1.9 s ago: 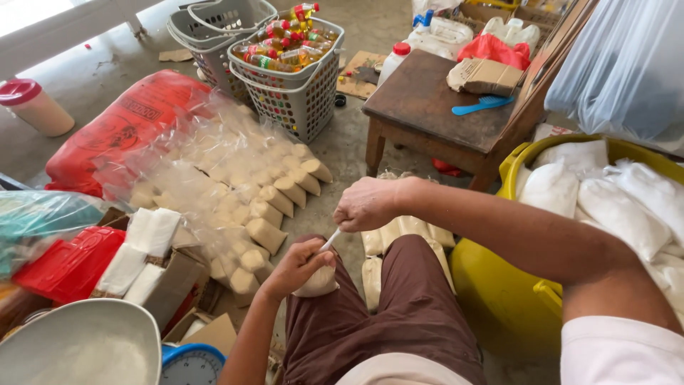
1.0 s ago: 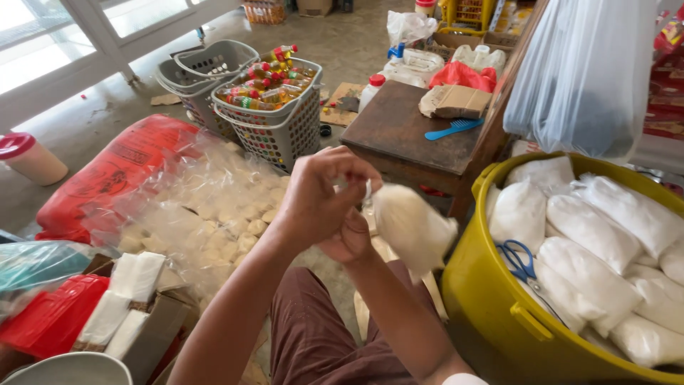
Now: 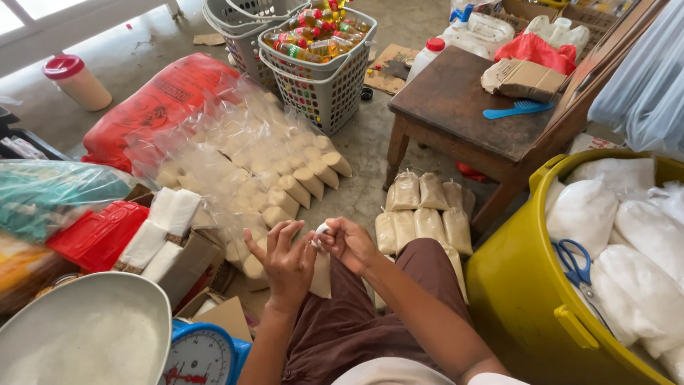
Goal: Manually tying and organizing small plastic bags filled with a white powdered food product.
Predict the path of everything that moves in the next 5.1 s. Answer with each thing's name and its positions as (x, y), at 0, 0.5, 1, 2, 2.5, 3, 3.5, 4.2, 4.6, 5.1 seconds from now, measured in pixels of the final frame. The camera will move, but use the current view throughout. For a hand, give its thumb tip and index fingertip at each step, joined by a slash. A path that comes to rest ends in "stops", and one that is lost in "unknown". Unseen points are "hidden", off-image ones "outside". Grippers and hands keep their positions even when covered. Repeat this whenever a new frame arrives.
small clear bag of cream-colored powder: (318, 273) (317, 270) (318, 266) (320, 250) (315, 248) (318, 245) (322, 247) (325, 252) (330, 244) (333, 288)
left hand: (314, 242)/(312, 235) (311, 241)/(311, 237) (311, 239)/(309, 234) (315, 221)/(313, 216) (315, 230)/(314, 227) (316, 224)/(316, 218) (323, 226)/(322, 222) (330, 228)/(324, 220) (346, 246)/(333, 215) (348, 283)/(342, 256)
right hand: (332, 218)/(333, 232) (323, 238)/(321, 229) (311, 228)/(314, 220) (321, 225)/(326, 221) (322, 227)/(323, 225) (322, 223)/(323, 218) (329, 221)/(333, 216) (333, 216)/(337, 212) (349, 197)/(349, 191) (350, 216)/(349, 210)

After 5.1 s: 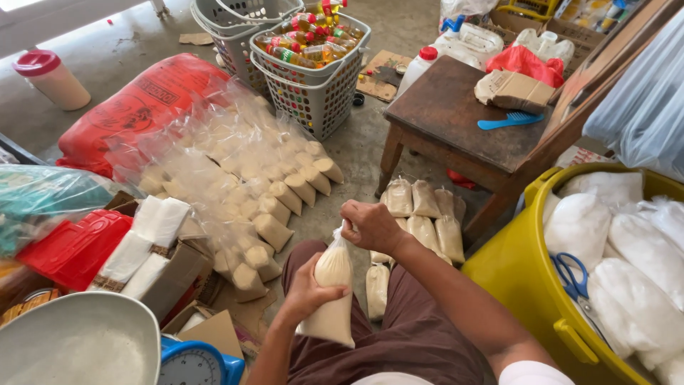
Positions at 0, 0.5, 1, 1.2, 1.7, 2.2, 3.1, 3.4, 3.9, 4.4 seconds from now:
small clear bag of cream-colored powder: (330, 296) (332, 299) (337, 310) (337, 308) (342, 278) (354, 274) (353, 266) (360, 263) (362, 279) (359, 263)
left hand: (346, 291)/(339, 263) (350, 300)/(340, 270) (353, 316)/(344, 279) (351, 320)/(341, 280) (348, 285)/(342, 265) (344, 263)/(338, 252) (362, 265)/(349, 246) (302, 256)/(315, 223) (363, 272)/(355, 254) (368, 271)/(360, 254)
right hand: (347, 221)/(347, 215) (348, 253)/(345, 241) (360, 270)/(360, 265) (361, 266)/(361, 264) (385, 271)/(361, 248) (372, 282)/(369, 269) (370, 282)/(357, 266) (366, 273)/(357, 261) (365, 270)/(364, 247) (378, 240)/(374, 228)

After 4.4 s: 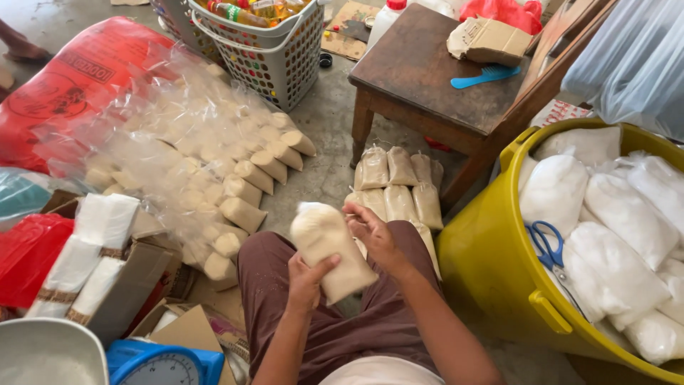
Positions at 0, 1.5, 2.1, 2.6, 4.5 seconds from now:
small clear bag of cream-colored powder: (330, 251) (311, 263) (346, 227) (374, 221) (418, 183)
left hand: (339, 260)/(332, 242) (268, 247)/(270, 234) (328, 215)/(317, 199) (342, 201)/(346, 200) unknown
right hand: (348, 228)/(344, 213) (333, 275)/(328, 267) (366, 248)/(360, 237) (388, 244)/(385, 241) (381, 217)/(395, 205)

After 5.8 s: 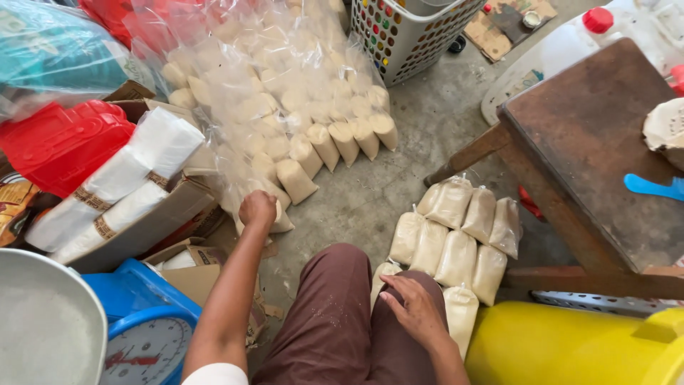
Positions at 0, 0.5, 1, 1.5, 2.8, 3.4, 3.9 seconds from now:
small clear bag of cream-colored powder: (271, 216) (278, 207) (340, 215) (368, 327) (339, 361) (322, 316) (333, 357)
left hand: (278, 196)/(268, 195) (283, 194)/(275, 198) (345, 204)/(323, 203) (377, 333)/(377, 319) (346, 380)/(378, 322) (339, 304)/(348, 323) (361, 363)/(369, 356)
right hand: (384, 295)/(384, 277) (388, 312)/(386, 293) (378, 222)/(419, 154) (396, 315)/(391, 250) (296, 347)/(326, 334) outside/(462, 278) (362, 337)/(327, 325)

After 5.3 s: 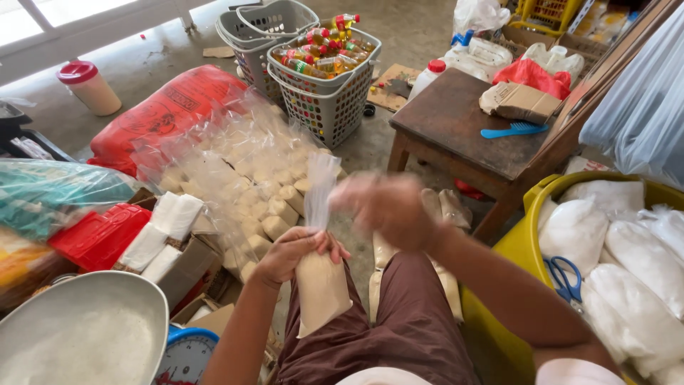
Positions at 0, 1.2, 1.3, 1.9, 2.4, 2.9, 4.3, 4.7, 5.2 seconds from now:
small clear bag of cream-colored powder: (322, 289) (321, 303) (319, 298) (326, 307) (323, 312) (345, 275) (325, 261) (327, 296) (327, 302)
left hand: (320, 237)/(319, 254) (337, 257)/(334, 276) (329, 249)/(329, 267) (345, 255)/(348, 274) (359, 286)/(357, 299) (359, 255)/(361, 253) (317, 234)/(313, 231) (319, 269)/(317, 263) (317, 272)/(314, 266)
right hand: (361, 206)/(335, 201) (379, 204)/(384, 212) (377, 220)/(373, 224) (359, 265)/(334, 251) (372, 269)/(391, 267) (375, 239)/(382, 250) (326, 225)/(331, 238) (333, 245)/(338, 260) (337, 249)/(339, 265)

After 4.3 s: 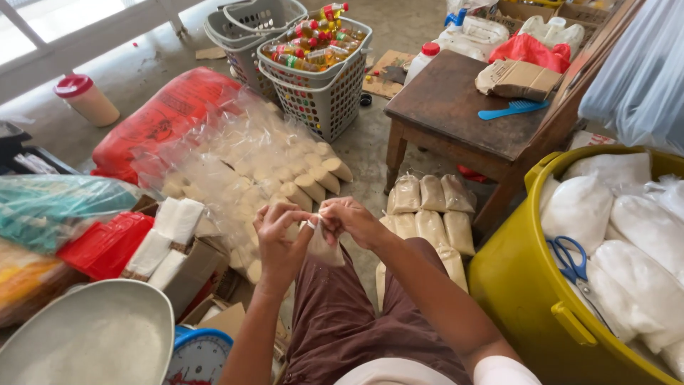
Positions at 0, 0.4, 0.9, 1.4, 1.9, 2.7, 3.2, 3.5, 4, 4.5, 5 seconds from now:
small clear bag of cream-colored powder: (324, 246) (328, 280) (329, 287) (316, 269) (324, 271) (322, 269) (323, 272) (324, 278) (328, 268) stops
left hand: (314, 220)/(310, 217) (319, 254)/(317, 248) (317, 257)/(314, 252) (315, 248)/(315, 245) (322, 247)/(319, 241) (322, 245)/(326, 242) (326, 244)/(322, 236) (327, 248)/(324, 242) (331, 244)/(325, 233) (344, 248)/(327, 227) (336, 241)/(330, 238)
right hand: (324, 211)/(330, 224) (333, 230)/(338, 245) (336, 234)/(339, 250) (325, 259)/(320, 245) (328, 248)/(331, 244) (328, 244)/(329, 238) (331, 243)/(335, 240) (329, 244)/(334, 240) (330, 237)/(332, 237) (337, 231)/(340, 226) (342, 231)/(344, 225)

